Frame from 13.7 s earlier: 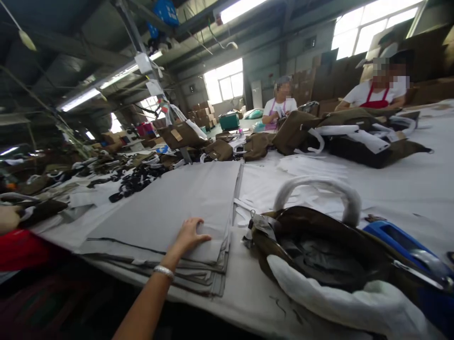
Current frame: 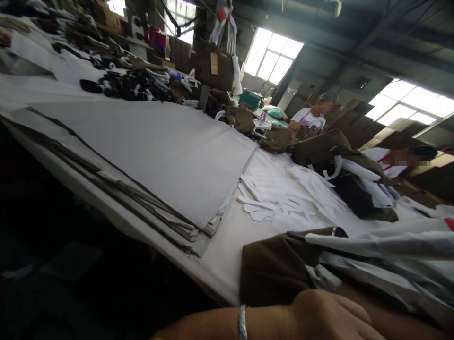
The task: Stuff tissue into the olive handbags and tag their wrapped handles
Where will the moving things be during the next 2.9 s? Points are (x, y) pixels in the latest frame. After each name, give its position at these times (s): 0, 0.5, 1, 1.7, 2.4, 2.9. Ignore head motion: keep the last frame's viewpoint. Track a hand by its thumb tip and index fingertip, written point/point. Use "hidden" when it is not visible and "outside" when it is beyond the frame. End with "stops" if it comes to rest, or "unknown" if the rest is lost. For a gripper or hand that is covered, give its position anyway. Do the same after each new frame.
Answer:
olive handbag with wrapped handles: hidden hidden (376, 312) (371, 327) outside outside
grey tissue paper sheet: hidden hidden outside outside outside (431, 328)

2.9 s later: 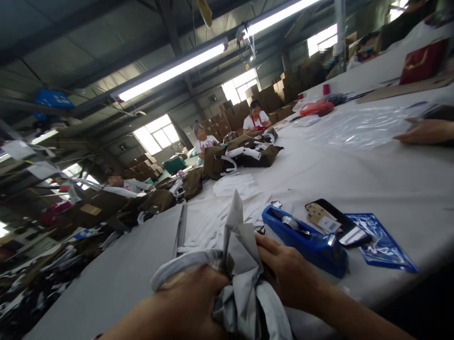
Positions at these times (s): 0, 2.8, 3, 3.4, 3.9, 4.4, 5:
olive handbag with wrapped handles: (231, 316) (243, 267) (225, 285) (227, 323) outside stops
grey tissue paper sheet: (240, 264) hidden hidden (247, 317) outside stops
right hand: (264, 268)/(246, 253) (237, 289)/(259, 301) (259, 269)/(265, 290) (268, 270)/(266, 282) (256, 245)/(262, 249) (259, 245)/(263, 255) (261, 249)/(269, 263)

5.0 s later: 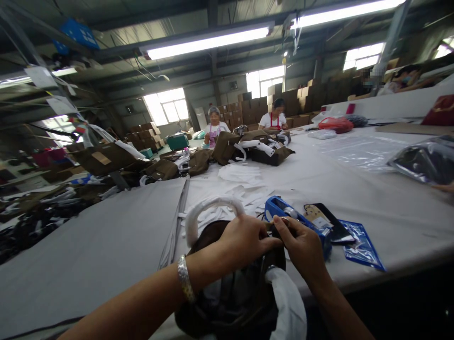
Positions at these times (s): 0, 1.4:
olive handbag with wrapped handles: (231, 283) (222, 274)
left hand: (283, 240)/(266, 245) (174, 256)/(167, 276)
right hand: (274, 218)/(274, 232) (277, 215)/(276, 217)

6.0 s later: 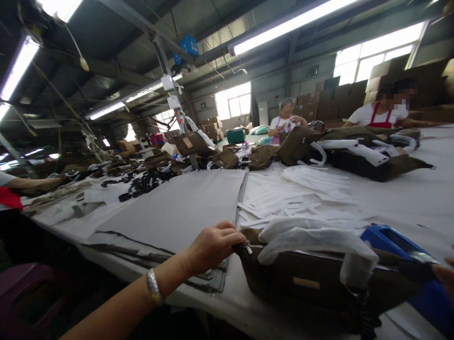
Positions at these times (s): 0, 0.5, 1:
olive handbag with wrapped handles: (323, 283) (294, 282) (284, 278)
left hand: (239, 244)/(245, 244) (231, 241)/(234, 248) (230, 243)/(236, 248)

